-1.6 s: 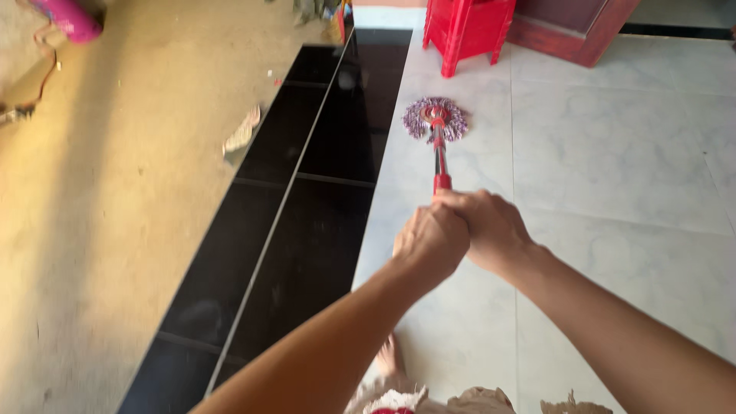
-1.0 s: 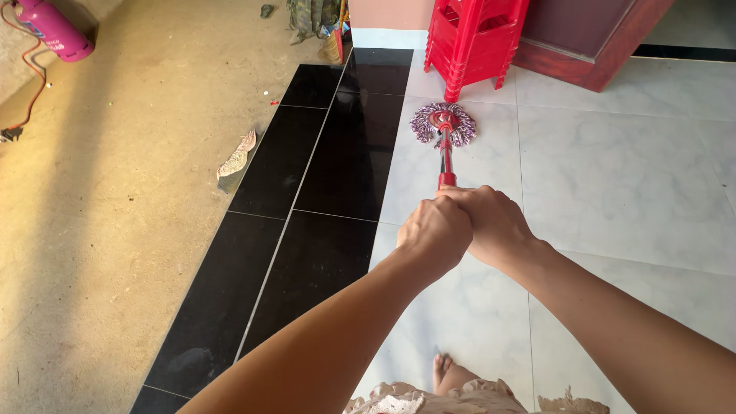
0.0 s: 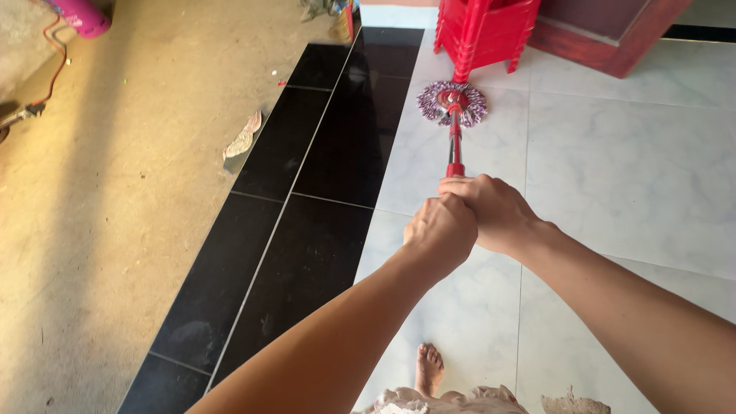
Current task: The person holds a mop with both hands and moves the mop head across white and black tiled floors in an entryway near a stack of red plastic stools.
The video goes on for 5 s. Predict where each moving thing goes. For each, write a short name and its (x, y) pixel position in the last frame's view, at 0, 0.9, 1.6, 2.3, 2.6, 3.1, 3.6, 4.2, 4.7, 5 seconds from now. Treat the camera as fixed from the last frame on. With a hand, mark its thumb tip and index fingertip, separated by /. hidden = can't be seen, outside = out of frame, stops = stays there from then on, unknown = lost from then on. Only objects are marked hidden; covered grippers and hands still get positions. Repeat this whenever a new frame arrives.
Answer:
spin mop with red and silver handle and purple-white head: (455, 129) (444, 364) outside outside outside (456, 311) (494, 209) (540, 103) (531, 113) (526, 157)
left hand: (453, 231)/(455, 234) outside outside outside outside outside (496, 319)/(493, 321) (545, 176)/(542, 186) (534, 200)/(534, 204) (517, 266)/(517, 261)
right hand: (455, 212)/(441, 193) outside outside outside outside (450, 408)/(444, 388) (486, 307)/(473, 288) (544, 174)/(544, 174) (528, 188)/(514, 173) (515, 239)/(500, 222)

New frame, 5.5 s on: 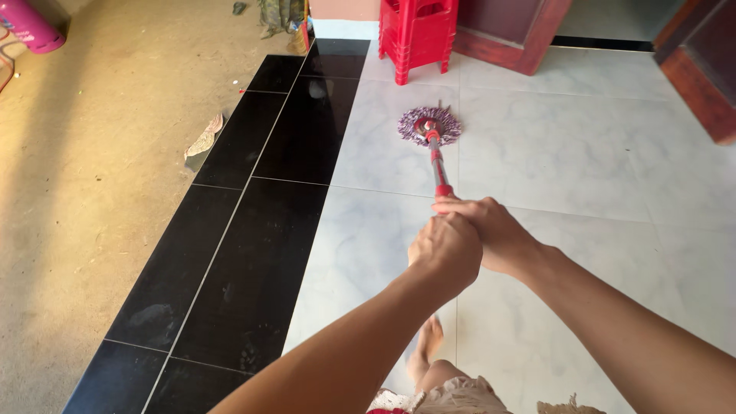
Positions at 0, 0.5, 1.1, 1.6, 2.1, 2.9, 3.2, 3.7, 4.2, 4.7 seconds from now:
spin mop with red and silver handle and purple-white head: (436, 153) (457, 222) outside outside (539, 406) (477, 177) (497, 114) (499, 57) (489, 29) (500, 46)
left hand: (456, 257)/(455, 250) (486, 352)/(481, 335) outside outside outside (510, 255)/(501, 265) (517, 181)/(510, 186) (517, 117)/(509, 132) (502, 88)/(500, 99) (509, 123)/(509, 127)
right hand: (446, 234)/(434, 211) (475, 324)/(457, 295) outside outside outside (487, 262)/(481, 245) (505, 186)/(492, 173) (505, 120)/(498, 113) (495, 87)/(487, 78) (501, 114)/(494, 96)

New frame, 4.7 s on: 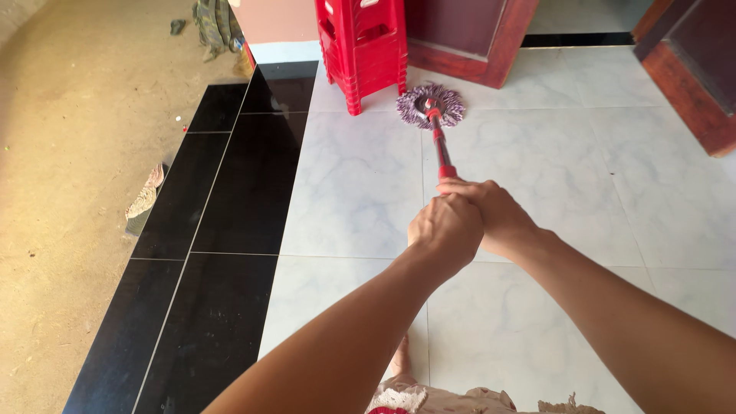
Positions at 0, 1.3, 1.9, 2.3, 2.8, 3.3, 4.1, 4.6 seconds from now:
spin mop with red and silver handle and purple-white head: (438, 133) outside outside hidden hidden outside (494, 410) (478, 214)
left hand: (457, 232)/(458, 235) outside outside unknown
right hand: (446, 218)/(438, 192) outside outside unknown

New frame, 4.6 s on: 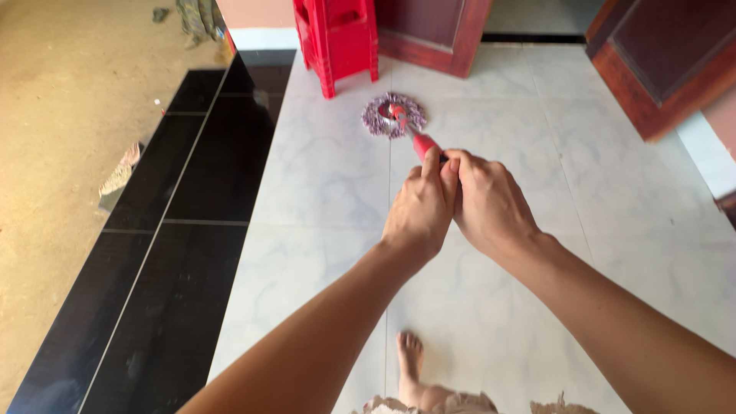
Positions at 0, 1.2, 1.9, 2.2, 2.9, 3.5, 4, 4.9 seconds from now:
spin mop with red and silver handle and purple-white head: (409, 128) (406, 125) (427, 316) outside outside outside outside (448, 162)
left hand: (453, 163)/(436, 155) (430, 188)/(423, 175) (479, 401)/(470, 374) outside outside outside outside (494, 205)/(483, 206)
right hand: (444, 169)/(446, 169) (448, 183)/(445, 169) (506, 395)/(484, 375) outside unknown

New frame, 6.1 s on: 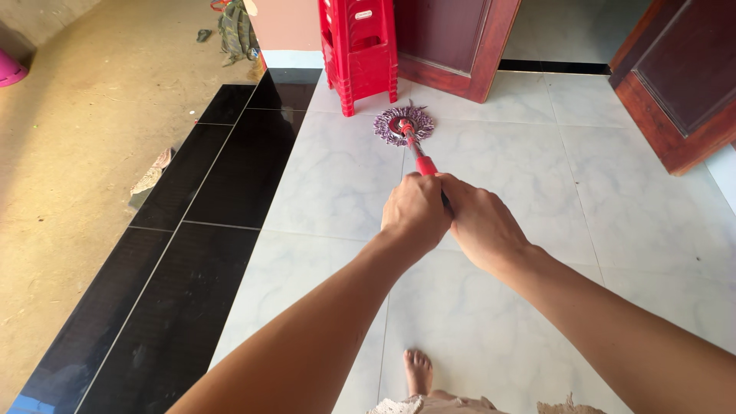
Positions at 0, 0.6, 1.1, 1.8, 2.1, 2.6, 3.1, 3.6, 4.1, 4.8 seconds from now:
spin mop with red and silver handle and purple-white head: (412, 140) (410, 281) outside outside outside hidden outside outside (434, 239) (428, 143)
left hand: (439, 207)/(434, 208) (455, 369)/(435, 354) outside outside unknown
right hand: (448, 206)/(435, 187) (473, 381)/(459, 351) outside outside unknown

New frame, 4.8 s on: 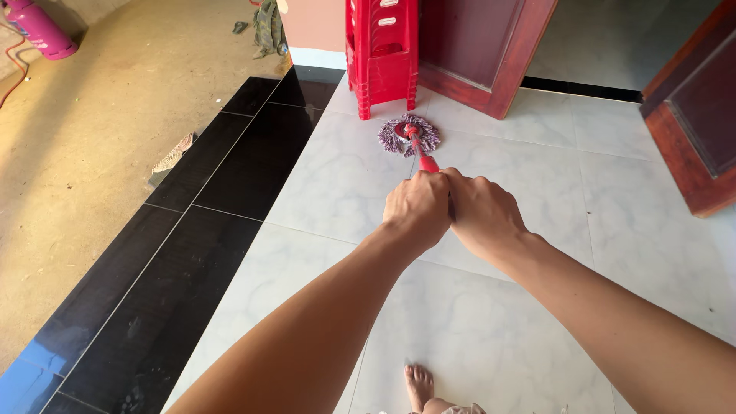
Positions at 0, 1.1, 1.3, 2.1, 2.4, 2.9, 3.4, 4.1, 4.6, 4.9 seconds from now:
spin mop with red and silver handle and purple-white head: (416, 143) (405, 276) (439, 344) outside outside hidden hidden hidden hidden hidden
left hand: (436, 212)/(435, 208) (446, 402)/(432, 388) outside outside outside unknown
right hand: (448, 201)/(450, 188) (454, 388)/(449, 353) outside outside outside unknown

